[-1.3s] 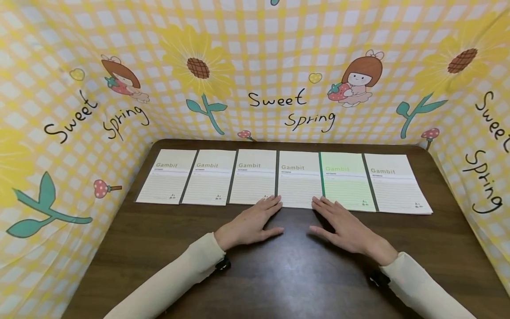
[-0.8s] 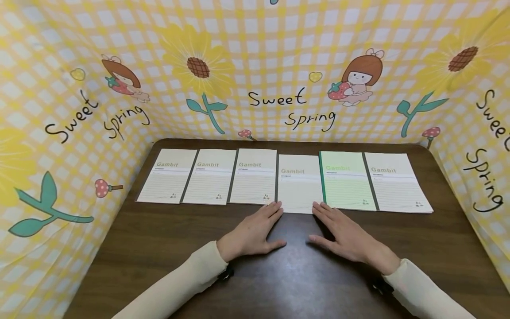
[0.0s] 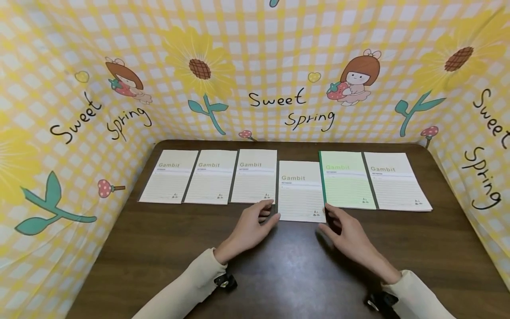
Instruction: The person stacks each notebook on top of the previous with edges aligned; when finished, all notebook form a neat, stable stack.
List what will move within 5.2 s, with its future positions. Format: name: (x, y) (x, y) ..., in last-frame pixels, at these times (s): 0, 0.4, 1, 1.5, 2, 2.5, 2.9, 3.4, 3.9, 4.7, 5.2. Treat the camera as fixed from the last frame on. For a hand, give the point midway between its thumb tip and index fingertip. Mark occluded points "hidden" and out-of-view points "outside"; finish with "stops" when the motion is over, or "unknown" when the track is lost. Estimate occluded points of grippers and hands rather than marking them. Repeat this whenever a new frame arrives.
cream Gambit notebook: (301, 191) (300, 190) (299, 190) (297, 189) (283, 184) (263, 177) (256, 176) stops
left hand: (269, 207) (266, 204) (268, 204) (265, 203) (252, 199) (232, 192) (225, 191) (225, 191) (230, 186) (283, 199) (318, 215)
right hand: (312, 213) (317, 211) (313, 213) (311, 211) (298, 203) (276, 196) (268, 194) (265, 195) (270, 194) (311, 205) (344, 210)

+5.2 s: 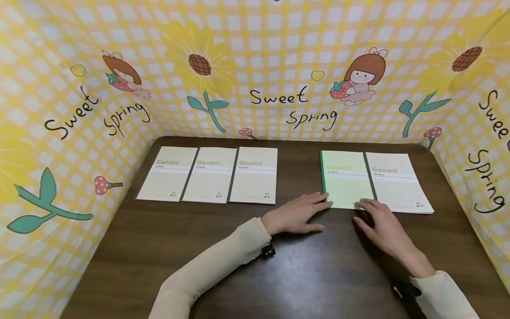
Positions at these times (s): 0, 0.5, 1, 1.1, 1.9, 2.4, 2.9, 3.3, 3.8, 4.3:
green Gambit notebook: (347, 179) (348, 179) (330, 184) (326, 186) (322, 188) (324, 193) (319, 193) (300, 184) (267, 177) (256, 174)
left hand: (318, 215) (320, 217) (303, 223) (299, 225) (289, 200) (286, 200) (285, 205) (268, 198) (237, 191) (226, 186)
right hand: (345, 211) (344, 213) (328, 220) (325, 222) (341, 207) (339, 213) (332, 211) (313, 203) (280, 194) (269, 190)

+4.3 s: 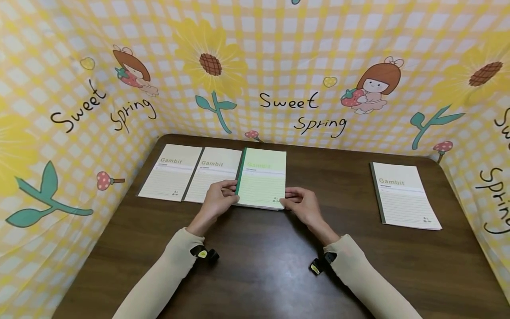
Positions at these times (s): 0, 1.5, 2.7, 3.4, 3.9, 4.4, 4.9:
cream Gambit notebook: (404, 195) (404, 195) (404, 195) (404, 195) (390, 193) (359, 193) (332, 198)
left hand: (230, 189) (246, 188) (357, 227) (373, 232) (359, 230) (327, 229) (299, 237)
right hand: (273, 194) (294, 206) (397, 223) (404, 226) (387, 227) (355, 232) (329, 243)

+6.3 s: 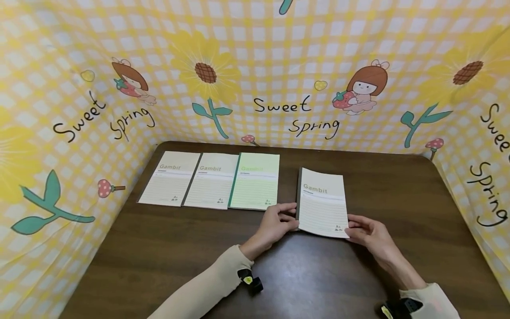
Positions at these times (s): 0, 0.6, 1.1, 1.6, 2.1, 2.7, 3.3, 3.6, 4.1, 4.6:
cream Gambit notebook: (322, 202) (283, 188) (256, 179) stops
cream Gambit notebook: (210, 180) (210, 180) (210, 180) (210, 180) (210, 180) (210, 180) (210, 180) (212, 180) (210, 182) (207, 193)
left hand: (289, 213) (252, 201) (225, 193) (224, 192) (224, 192) (222, 191) (199, 199) (199, 203) (197, 206) (193, 220)
right hand: (335, 221) (296, 207) (269, 197) (264, 197) (265, 197) (265, 193) (218, 210) (204, 225) (202, 228) (199, 242)

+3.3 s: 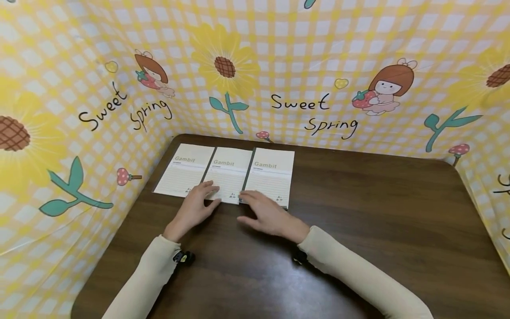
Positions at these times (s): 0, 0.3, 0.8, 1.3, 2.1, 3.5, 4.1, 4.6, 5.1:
cream Gambit notebook: (226, 175) (225, 175) (224, 177) (220, 188) (219, 189) (212, 194) (228, 181) (259, 172) (268, 174)
left hand: (213, 193) (212, 197) (210, 200) (205, 214) (189, 199) (177, 205) (194, 196) (225, 186) (236, 185)
right hand: (231, 205) (216, 219) (215, 221) (211, 235) (227, 216) (221, 214) (237, 202) (267, 193) (277, 193)

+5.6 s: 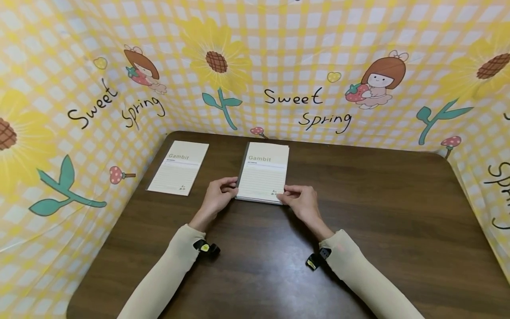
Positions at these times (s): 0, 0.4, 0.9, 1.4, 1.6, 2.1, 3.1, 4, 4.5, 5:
cream Gambit notebook: (178, 167) (178, 167) (178, 167) (178, 167) (178, 167) (178, 167) (181, 173) (200, 195) (202, 196) (201, 202)
left hand: (230, 184) (230, 184) (230, 184) (213, 187) (196, 189) (158, 191) (171, 205) (198, 238) (182, 215) (168, 218)
right hand: (271, 191) (272, 191) (272, 188) (254, 189) (241, 192) (195, 208) (185, 210) (217, 235) (216, 217) (221, 211)

